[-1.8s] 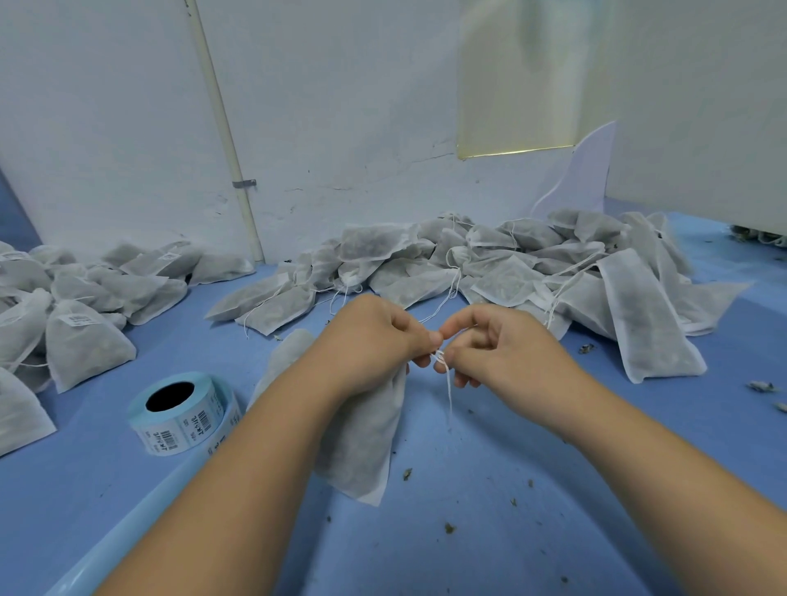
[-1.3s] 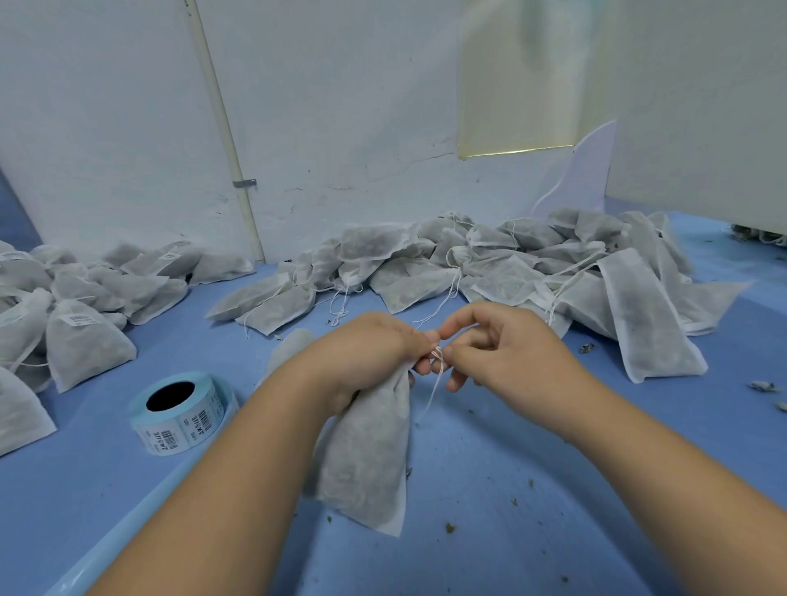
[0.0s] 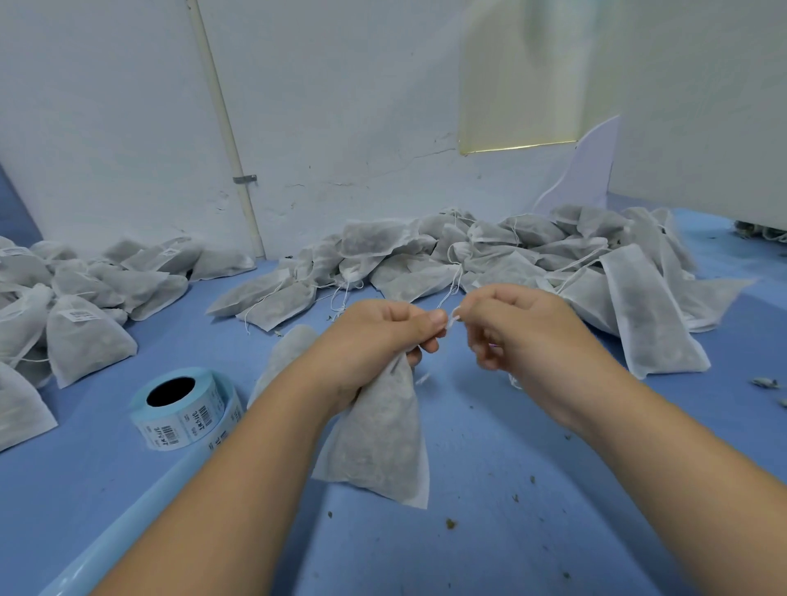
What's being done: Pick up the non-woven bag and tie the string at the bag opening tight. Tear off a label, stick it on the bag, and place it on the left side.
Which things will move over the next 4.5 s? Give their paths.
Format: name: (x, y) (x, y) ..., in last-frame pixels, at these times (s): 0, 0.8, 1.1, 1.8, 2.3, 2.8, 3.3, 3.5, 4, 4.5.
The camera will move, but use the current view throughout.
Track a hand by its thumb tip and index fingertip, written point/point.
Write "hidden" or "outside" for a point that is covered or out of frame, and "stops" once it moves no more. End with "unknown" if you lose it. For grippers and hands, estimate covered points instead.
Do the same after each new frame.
white non-woven drawstring bag: (379, 433) (373, 416) (387, 415) (432, 380) (359, 381) (160, 474) (136, 505) (127, 512) (20, 538) (57, 507)
blue roll of barcode labels: (178, 410) (178, 410) (178, 410) (178, 410) (178, 410) (155, 410) (128, 410) (104, 414) (136, 421) (118, 405)
left hand: (452, 316)/(449, 342) (439, 322)/(431, 341) (439, 363)/(434, 370) (424, 299)/(454, 338) (361, 359)/(370, 357) (137, 455)/(156, 445) (112, 502)/(112, 498) (95, 506)/(99, 499) (13, 514)/(27, 513) (26, 493)/(46, 489)
right hand: (455, 314)/(461, 325) (474, 321)/(514, 317) (501, 285)/(519, 288) (432, 359)/(439, 360) (386, 371)/(356, 353) (247, 354)/(214, 347) (176, 399)/(172, 412) (161, 415)/(163, 421) (147, 388)/(187, 382) (179, 381)/(197, 395)

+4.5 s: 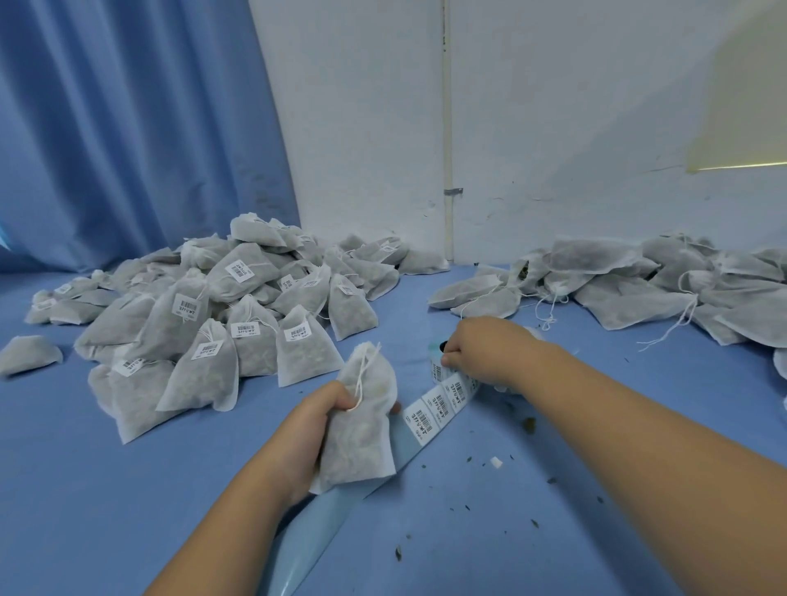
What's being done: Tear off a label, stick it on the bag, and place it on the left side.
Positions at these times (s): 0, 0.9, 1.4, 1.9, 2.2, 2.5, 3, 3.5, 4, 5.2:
white non-woven drawstring bag: (360, 424) (377, 432) (386, 448) (391, 451) (391, 452) (387, 447) (430, 421) (443, 429) (443, 400) (445, 403)
blue roll of barcode labels: (445, 362) (455, 377) stops
white barcode label: (421, 421) hidden hidden hidden hidden (468, 424) (505, 385) (494, 385) (468, 402) (449, 392)
left hand: (351, 408)/(350, 410) (353, 392)/(355, 391) (389, 422)/(394, 423) (394, 428)/(393, 429) (392, 424)/(388, 424) (389, 419)/(379, 423) (417, 381)/(429, 369) (438, 403)/(440, 390) (459, 411)/(443, 395) (442, 387)/(455, 406)
right hand: (444, 355)/(464, 369) (418, 420)/(414, 427) (414, 423)/(443, 453) (420, 421)/(445, 449) (436, 425)/(438, 435) (487, 431)/(494, 445) (528, 409)/(522, 420) (515, 411)/(520, 422) (471, 427)/(484, 436) (446, 449)/(438, 437)

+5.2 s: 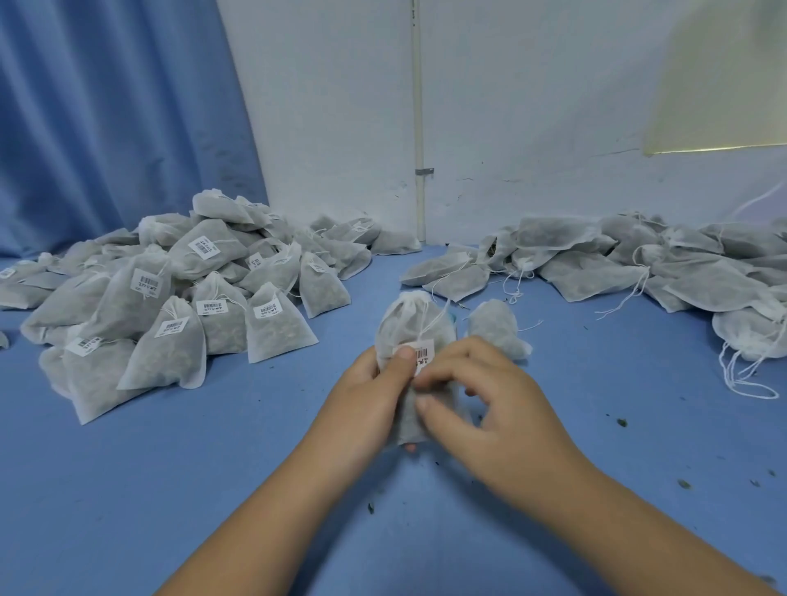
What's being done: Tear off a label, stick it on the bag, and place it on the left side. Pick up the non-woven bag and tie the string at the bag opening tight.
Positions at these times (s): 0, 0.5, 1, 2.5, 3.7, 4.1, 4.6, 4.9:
white non-woven drawstring bag: (414, 362) (447, 403) (429, 408) (300, 285) hidden hidden hidden hidden
white barcode label: (419, 356) (437, 375) (427, 374) (305, 264) hidden hidden hidden hidden
left hand: (412, 349)/(425, 368) (438, 362)/(440, 375) (427, 357)/(428, 368) (259, 322)/(271, 320) (473, 430)/(472, 409) (568, 412)/(570, 408) (609, 364)/(635, 369) (612, 366)/(638, 370)
right hand: (415, 404)/(408, 393) (443, 369)/(433, 373) (428, 379)/(423, 380) (308, 299)/(309, 305) (533, 347)/(512, 350) (648, 344)/(635, 344) (705, 334)/(712, 324) (755, 341)/(755, 329)

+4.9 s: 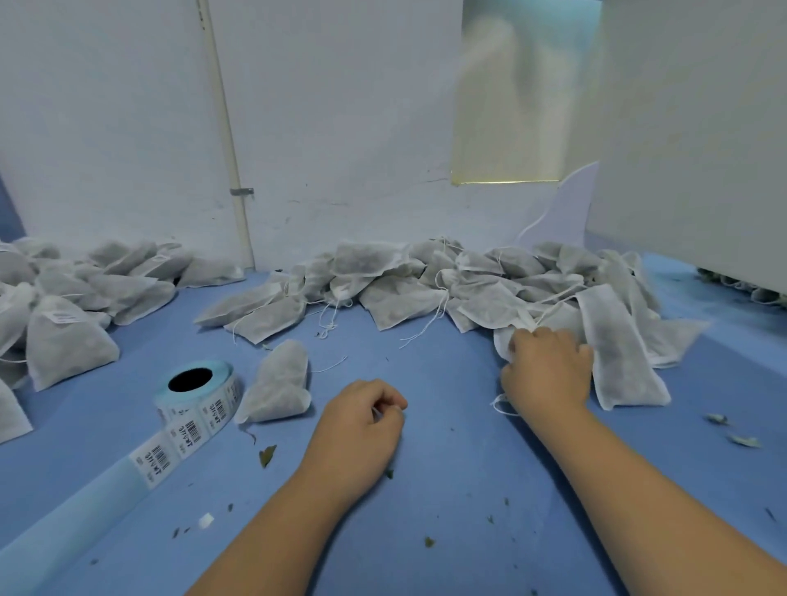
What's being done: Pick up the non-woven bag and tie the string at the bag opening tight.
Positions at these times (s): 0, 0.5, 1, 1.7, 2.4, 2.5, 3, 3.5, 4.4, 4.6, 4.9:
white non-woven drawstring bag: (516, 339) (422, 380) (401, 375) (369, 419) (399, 441) (394, 442) (399, 429) (354, 441) (374, 479) (375, 483) (373, 490)
left hand: (390, 406)/(408, 410) (417, 405)/(403, 335) (387, 399)/(397, 372) (439, 434)/(414, 448) (439, 393)/(449, 418) (448, 392)/(459, 417) (436, 339)/(468, 348) (420, 330)/(437, 345) (404, 352)/(404, 368) (407, 349)/(406, 367) (416, 358)/(416, 381)
right hand: (512, 359)/(513, 346) (444, 366)/(435, 363) (430, 389)/(413, 387) (447, 357)/(478, 381) (474, 340)/(494, 357) (479, 330)/(496, 347) (444, 341)/(453, 357) (432, 370)/(441, 381) (477, 345)/(468, 331) (437, 341)/(434, 345) (421, 369)/(426, 380)

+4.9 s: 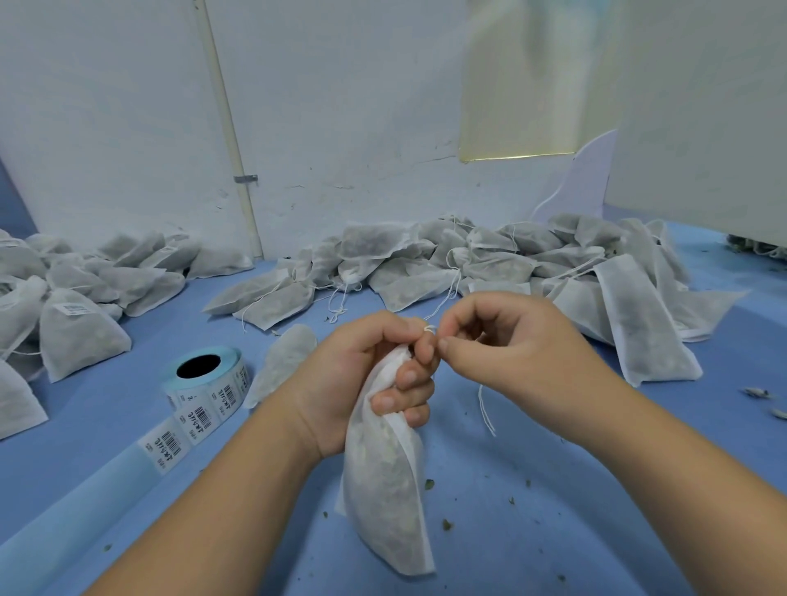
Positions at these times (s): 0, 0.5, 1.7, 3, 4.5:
white non-woven drawstring bag: (386, 473) (368, 477) (356, 471) (362, 459) (367, 476)
left hand: (426, 333)/(427, 356) (436, 352)/(432, 380) (447, 359)/(442, 371) (448, 332)/(434, 363) (440, 344)/(439, 368)
right hand: (432, 345)/(437, 355) (436, 363)/(441, 372) (452, 364)/(453, 375) (444, 349)/(438, 362) (445, 346)/(445, 362)

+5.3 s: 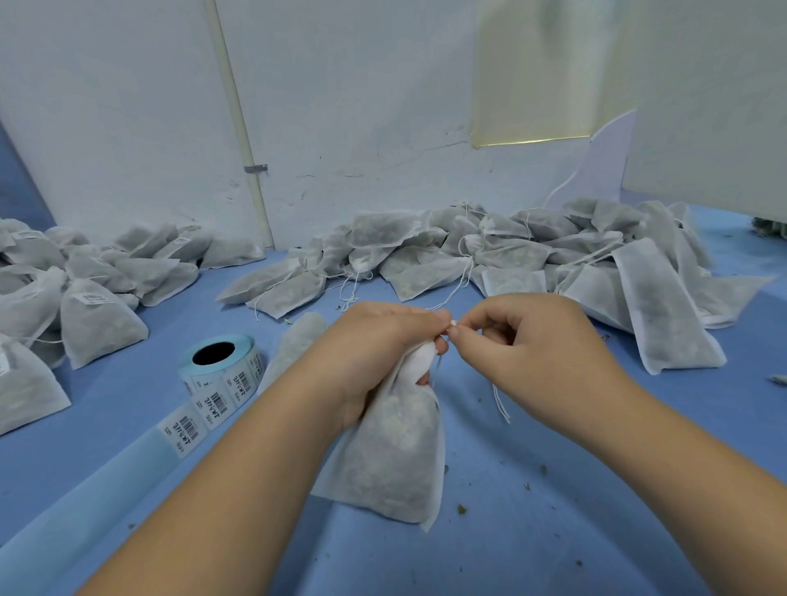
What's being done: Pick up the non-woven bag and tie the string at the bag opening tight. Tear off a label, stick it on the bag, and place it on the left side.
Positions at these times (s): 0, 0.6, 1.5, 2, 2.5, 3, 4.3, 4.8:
white non-woven drawstring bag: (390, 449) (373, 442) (378, 438) (372, 421) (380, 417) (407, 384) (377, 418) (54, 438)
left hand: (452, 320)/(448, 348) (456, 319)/(450, 341) (466, 309)/(460, 338) (457, 314)/(441, 335) (463, 323)/(450, 338) (433, 340)/(418, 357) (391, 367)/(390, 375) (67, 393)/(105, 389)
right hand: (447, 328)/(452, 355) (480, 319)/(481, 330) (513, 286)/(539, 299) (508, 306)/(530, 318) (523, 290)/(547, 302) (508, 273)/(516, 293) (410, 347)/(415, 357) (229, 430)/(229, 437)

